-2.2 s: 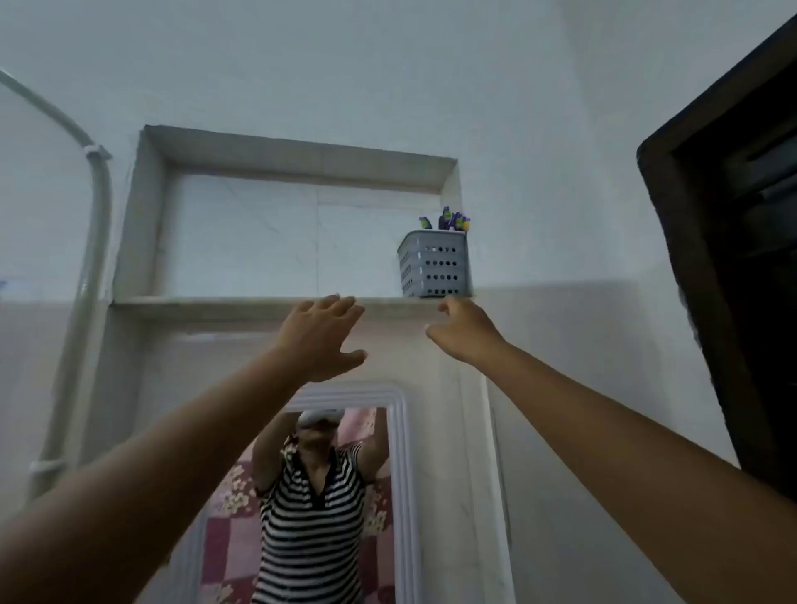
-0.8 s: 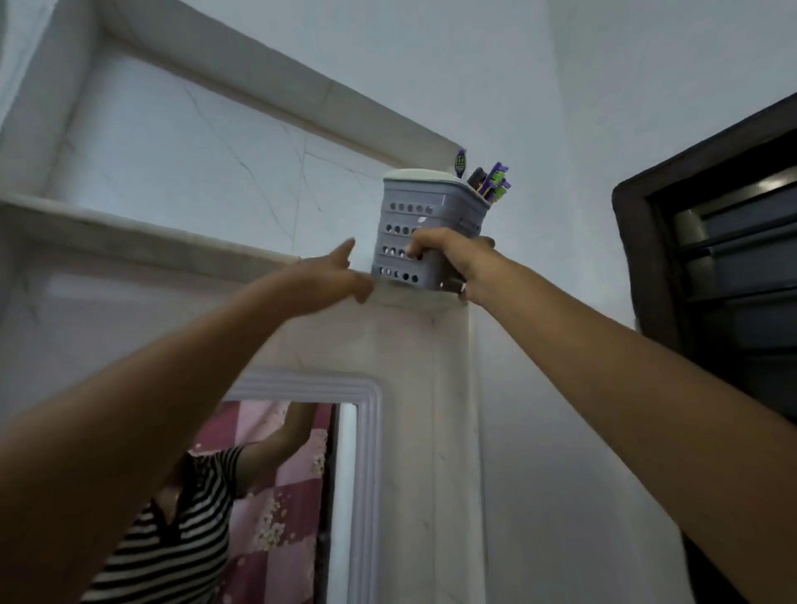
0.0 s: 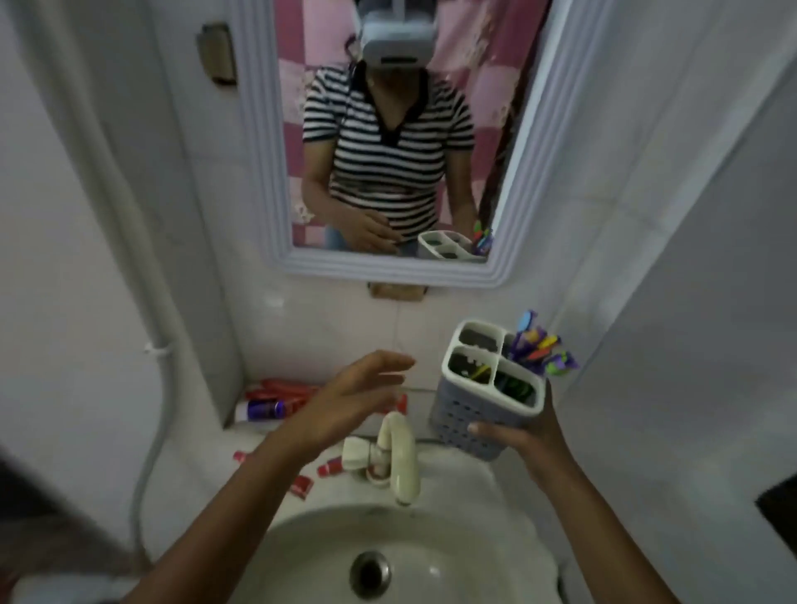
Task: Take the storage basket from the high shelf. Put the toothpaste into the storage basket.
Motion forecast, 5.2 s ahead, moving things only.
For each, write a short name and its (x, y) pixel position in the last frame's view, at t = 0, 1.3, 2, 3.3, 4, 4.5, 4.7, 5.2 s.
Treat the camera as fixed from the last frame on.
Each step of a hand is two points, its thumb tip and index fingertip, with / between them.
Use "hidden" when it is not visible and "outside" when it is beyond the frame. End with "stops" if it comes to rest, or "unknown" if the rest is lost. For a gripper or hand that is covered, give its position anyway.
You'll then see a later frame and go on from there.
gray perforated storage basket with toothbrushes: (486, 392) (453, 467) stops
red and purple toothpaste tube: (270, 408) (273, 412) (463, 386) (440, 430) stops
large orange-red toothpaste tube: (394, 403) (394, 403) (394, 403) (372, 402) (399, 344) (455, 427) (447, 460) (426, 470)
left hand: (391, 396)/(410, 365) (318, 416)/(312, 409) (453, 374)/(445, 369) (352, 401)/(366, 385) (398, 338)/(395, 333) (456, 427)/(453, 422) (453, 442)/(437, 433) (337, 394)/(325, 391)
right hand: (473, 435)/(502, 379) (456, 524)/(463, 467) (453, 509)/(462, 455) (456, 519)/(464, 459) (454, 520)/(458, 460) (449, 512)/(457, 451) (450, 516)/(455, 455) (450, 512)/(452, 460)

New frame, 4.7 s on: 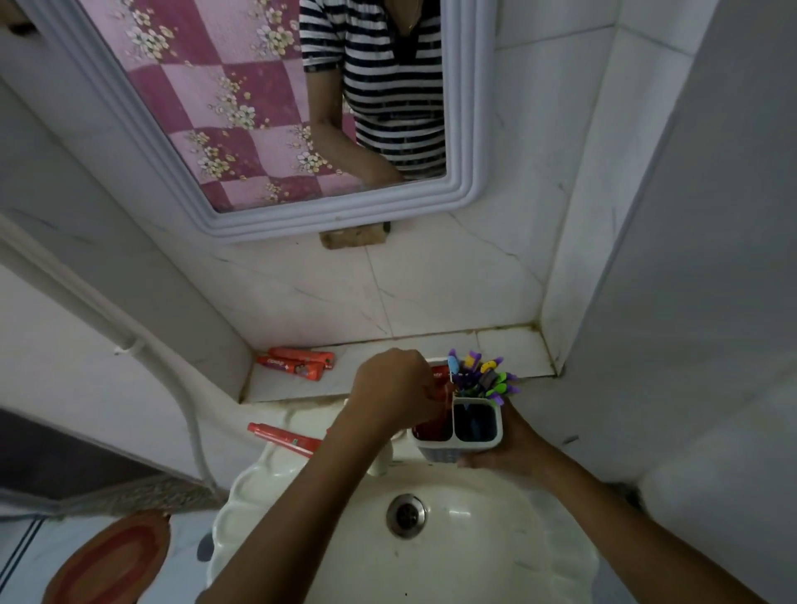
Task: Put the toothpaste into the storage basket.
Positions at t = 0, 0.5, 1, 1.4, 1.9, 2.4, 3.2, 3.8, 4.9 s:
small red toothpaste tube: (285, 438) (285, 438) (297, 429) (310, 309) hidden hidden hidden hidden hidden
small red toothpaste tube: (343, 425) (343, 425) (343, 425) (343, 425) (343, 425) (343, 425) (295, 325) (430, 370) hidden
left hand: (434, 398)/(420, 388) (310, 362)/(301, 360) (297, 427)/(304, 420) (327, 303)/(297, 279) (438, 385)/(423, 384) (333, 413)/(335, 403) (320, 355)/(302, 329) (447, 392)/(437, 371) (314, 358)/(326, 352)

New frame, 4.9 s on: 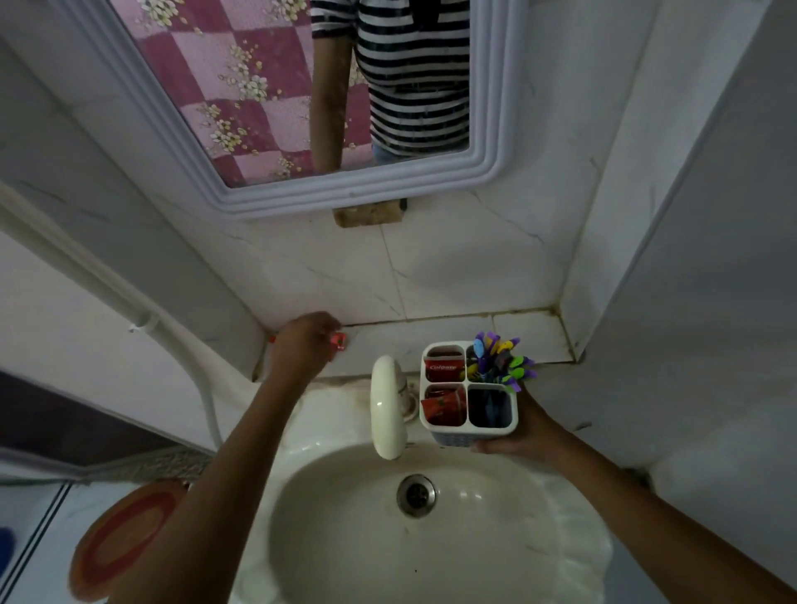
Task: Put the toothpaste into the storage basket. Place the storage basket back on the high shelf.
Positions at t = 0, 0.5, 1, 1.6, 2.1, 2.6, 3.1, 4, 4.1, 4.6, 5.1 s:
gray perforated storage basket with toothbrushes: (468, 397) (471, 398) (470, 400) (468, 398) (466, 400) (467, 398) (465, 399) (491, 374) (493, 323) hidden hidden
red and purple toothpaste tube: (445, 370) (446, 375) (446, 372) (445, 375) (443, 377) (443, 379) (441, 378) (466, 316) (471, 244) hidden hidden
large orange-red toothpaste tube: (443, 407) (446, 413) (445, 409) (441, 408) (441, 407) (441, 411) (440, 410) (460, 345) (457, 277) hidden hidden
small orange-red toothpaste tube: hidden (322, 353) (411, 296) (446, 350) (436, 357) (432, 354) (434, 355) (466, 322) (481, 243) hidden hidden
small orange-red toothpaste tube: (329, 339) (329, 339) (329, 339) (329, 339) (329, 339) (328, 328) (337, 297) (531, 399) (548, 344) hidden hidden
left hand: (326, 339)/(339, 333) (317, 368)/(330, 347) (416, 304)/(413, 271) (435, 342)/(443, 335) (433, 350)/(435, 342) (319, 347)/(327, 320) (346, 308)/(335, 295) (438, 327)/(430, 308) (418, 261)/(457, 263) unknown
right hand: (466, 445)/(480, 381) (474, 453)/(481, 389) (465, 446)/(478, 384) (476, 451)/(477, 385) (470, 446)/(477, 380) (471, 447)/(475, 388) (471, 448)/(473, 384) (485, 420)/(520, 331) (486, 368)/(534, 276) unknown

